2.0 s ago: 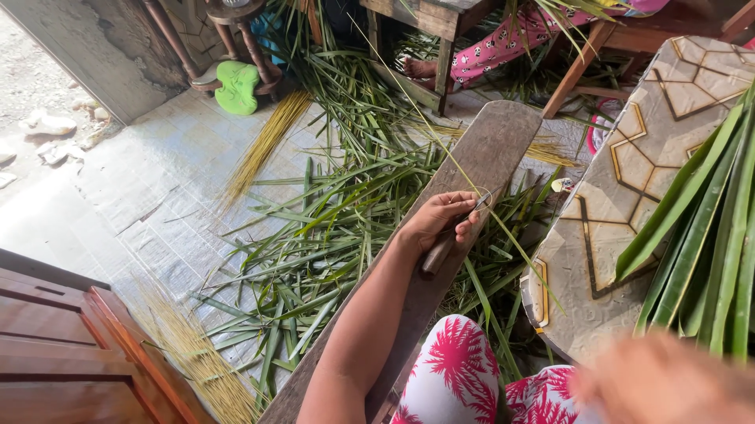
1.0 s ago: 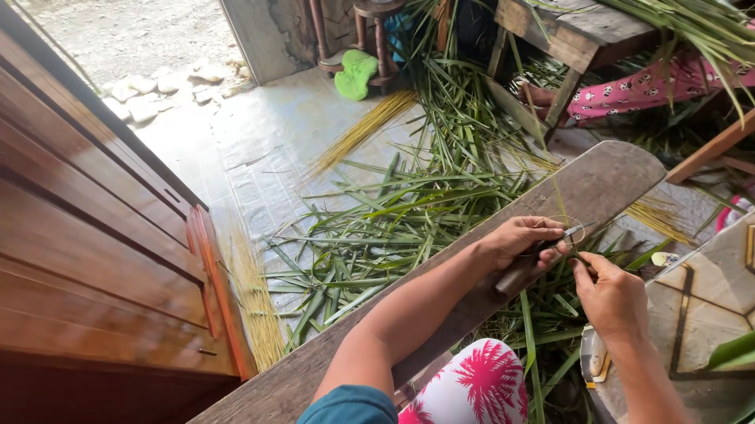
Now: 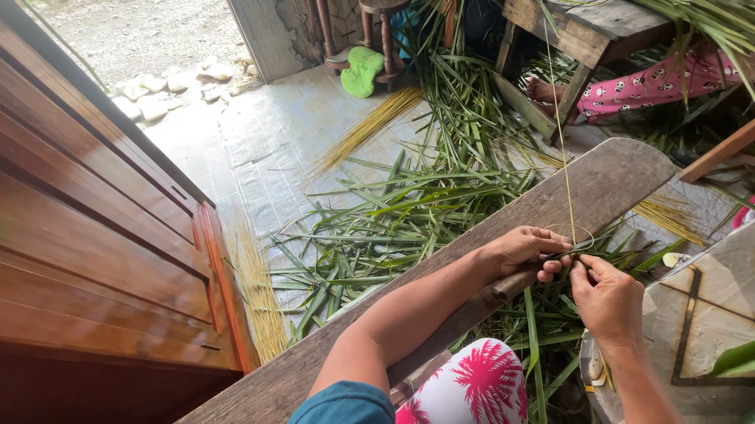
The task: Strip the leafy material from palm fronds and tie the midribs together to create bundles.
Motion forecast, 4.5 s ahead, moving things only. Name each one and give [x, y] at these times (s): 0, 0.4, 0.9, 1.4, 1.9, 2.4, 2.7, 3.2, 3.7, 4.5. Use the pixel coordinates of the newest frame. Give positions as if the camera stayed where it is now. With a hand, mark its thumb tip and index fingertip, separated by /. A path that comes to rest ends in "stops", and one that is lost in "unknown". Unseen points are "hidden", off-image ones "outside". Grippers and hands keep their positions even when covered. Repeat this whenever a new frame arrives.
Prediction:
small wooden-handled knife: [537, 266] [535, 262] [537, 257] [517, 235] [523, 242] [535, 255] [526, 247] [511, 231] [487, 225] [447, 195]
thin palm midrib: [573, 236] [572, 232] [567, 234] [550, 236] [560, 241] [565, 227] [557, 222] [546, 227] [532, 226] [498, 221]
left hand: [570, 248]/[572, 249] [567, 245]/[569, 247] [565, 243]/[565, 243] [544, 216]/[544, 217] [550, 228]/[553, 228] [563, 243]/[561, 243] [554, 234]/[555, 233] [535, 215]/[538, 216] [514, 201]/[516, 198] [454, 167]/[455, 165]
right hand: [579, 265]/[577, 256] [577, 262]/[574, 254] [570, 262]/[566, 257] [554, 267]/[548, 264] [562, 261]/[554, 264] [572, 262]/[564, 261] [566, 264]/[559, 266] [556, 267]/[549, 267] [548, 272]/[543, 266] [538, 282]/[533, 274]

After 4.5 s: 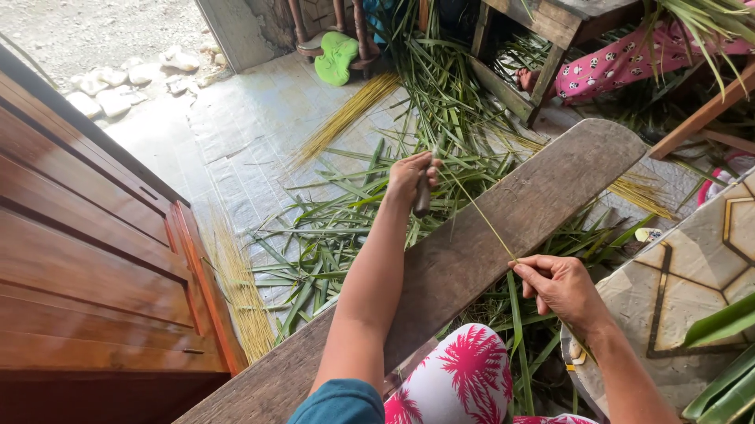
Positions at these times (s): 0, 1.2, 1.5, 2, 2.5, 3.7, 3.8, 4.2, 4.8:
small wooden-handled knife: [426, 184] [511, 232] [479, 212] [453, 198] [417, 183] [479, 214] [472, 204] [450, 188] [404, 182]
thin palm midrib: [478, 208] [540, 198] [522, 203] [510, 207] [507, 209] [536, 207] [530, 204] [518, 204] [564, 205]
left hand: [432, 155]/[433, 153] [537, 216]/[542, 216] [506, 191]/[511, 188] [469, 167]/[473, 162] [418, 152]/[425, 148] [501, 181]/[506, 173] [492, 174]/[496, 166] [457, 157]/[459, 149] [397, 161]/[397, 161]
right hand: [519, 268]/[514, 260] [553, 242]/[548, 241] [545, 248]/[537, 247] [548, 261]/[541, 253] [560, 260]/[556, 257] [562, 241]/[563, 234] [559, 240]/[560, 233] [555, 243]/[553, 236] [605, 254]/[605, 247]

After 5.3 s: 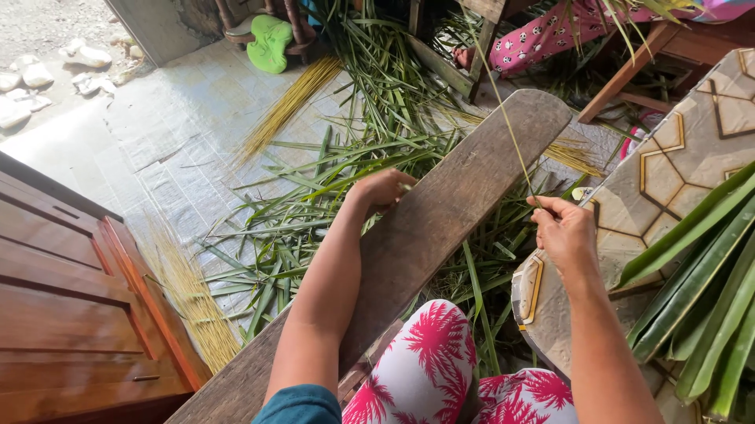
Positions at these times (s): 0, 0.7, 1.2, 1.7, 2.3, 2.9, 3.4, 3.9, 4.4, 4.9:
small wooden-handled knife: [389, 194] [438, 199] [451, 200] [475, 226] [465, 216] [402, 173] [485, 231] [475, 222] [453, 201] [392, 168]
thin palm midrib: [516, 146] [510, 147] [480, 169] [502, 157] [492, 154] [471, 175] [504, 159] [488, 172] [475, 169] [465, 174]
left hand: [401, 193]/[418, 182] [458, 171]/[468, 154] [462, 170]/[469, 158] [496, 200]/[506, 189] [488, 193]/[497, 184] [410, 141]/[414, 132] [507, 204]/[514, 195] [496, 198]/[499, 192] [470, 177]/[471, 171] [398, 140]/[400, 136]
right hand: [538, 212]/[532, 199] [527, 204]/[520, 200] [511, 216]/[503, 211] [519, 206]/[513, 205] [512, 207]/[506, 207] [505, 219]/[501, 221] [527, 208]/[526, 205] [511, 218]/[511, 215] [500, 215]/[503, 215] [497, 218]/[501, 220]

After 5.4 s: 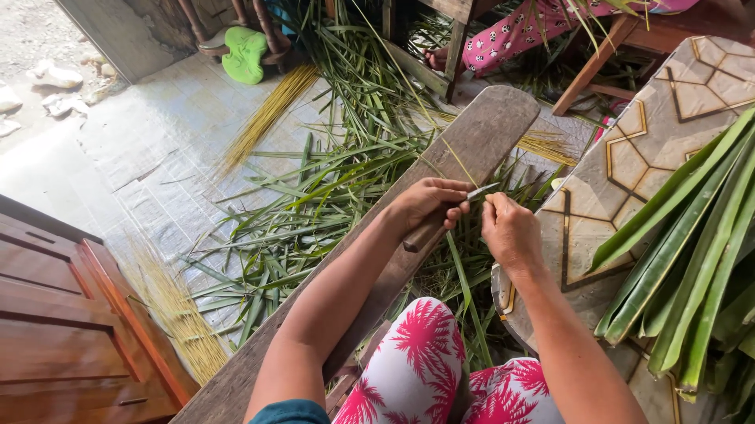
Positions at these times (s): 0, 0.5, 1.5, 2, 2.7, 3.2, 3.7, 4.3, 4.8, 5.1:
small wooden-handled knife: [440, 218] [391, 186] [443, 215] [381, 174] [453, 222] [457, 227] [452, 222] [447, 219] [453, 226] [452, 226]
thin palm midrib: [453, 153] [436, 173] [449, 167] [441, 173] [646, 88] [614, 280] [626, 288] [601, 319] [580, 293] [573, 298]
left hand: [464, 195]/[475, 186] [402, 155]/[405, 148] [460, 189]/[465, 182] [376, 147]/[376, 139] [476, 194]/[486, 186] [481, 197]/[492, 186] [470, 186]/[478, 176] [465, 185]/[471, 175] [476, 200]/[485, 191] [476, 199]/[485, 191]
right hand: [487, 204]/[488, 201] [471, 213]/[471, 212] [485, 205]/[485, 199] [488, 207]/[488, 203] [537, 178]/[543, 176] [511, 187]/[523, 189] [494, 193]/[502, 196] [502, 225]/[509, 225] [498, 208]/[499, 211] [489, 207]/[489, 207]

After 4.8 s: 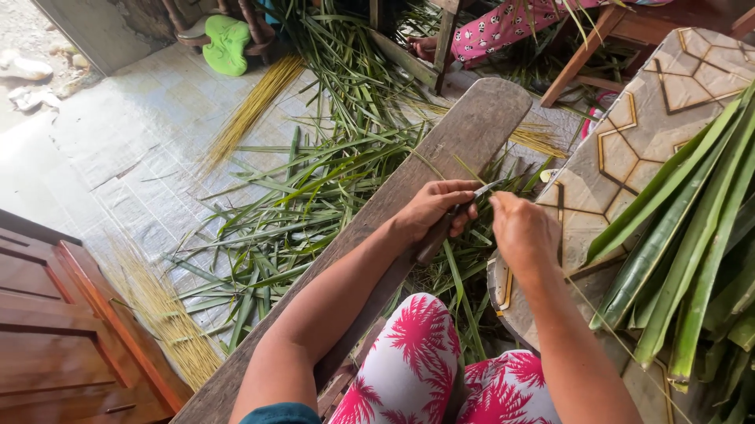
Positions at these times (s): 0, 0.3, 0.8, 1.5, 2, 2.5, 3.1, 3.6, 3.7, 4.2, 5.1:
small wooden-handled knife: [448, 220] [447, 220] [434, 211] [415, 196] [413, 196] [428, 209] [436, 219] [406, 196] [417, 211] [403, 196] [419, 206]
thin palm midrib: [574, 286] [568, 291] [563, 297] [557, 300] [561, 301] [539, 296] [549, 299] [549, 298] [549, 299] [550, 303] [576, 325]
left hand: [471, 194]/[480, 184] [472, 193]/[479, 185] [459, 180]/[464, 175] [434, 162]/[436, 155] [434, 167]/[436, 157] [451, 184]/[458, 175] [462, 199]/[472, 191] [426, 167]/[430, 160] [444, 183]/[451, 176] [424, 163]/[429, 153] [452, 188]/[454, 171]
right hand: [493, 202]/[494, 205] [484, 201]/[483, 200] [480, 203]/[478, 198] [468, 204]/[463, 206] [479, 203]/[471, 205] [473, 205]/[463, 217] [482, 205]/[475, 207] [480, 204]/[473, 205] [481, 204]/[473, 208] [474, 210]/[465, 217] [485, 216]/[479, 222]

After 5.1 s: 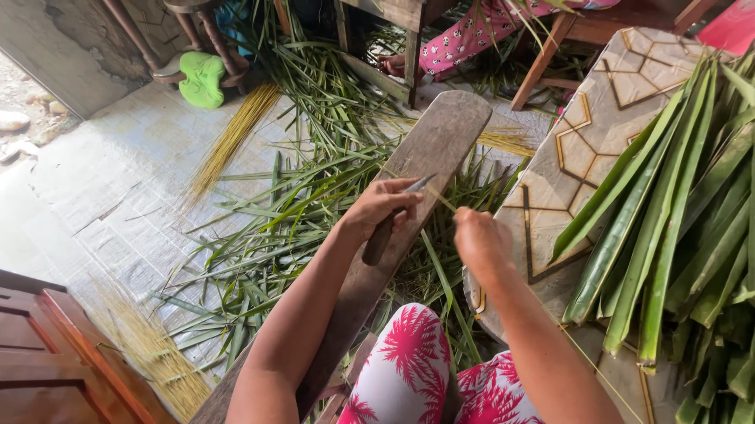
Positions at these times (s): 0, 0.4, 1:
small wooden-handled knife: [392, 220] [396, 229] [343, 219]
thin palm midrib: [554, 320] [539, 302] [537, 284]
left hand: [420, 199]/[423, 183] [424, 218]/[423, 226] [372, 203]/[372, 203]
right hand: [457, 223]/[453, 229] [435, 223]/[432, 225] [449, 232]/[448, 240]

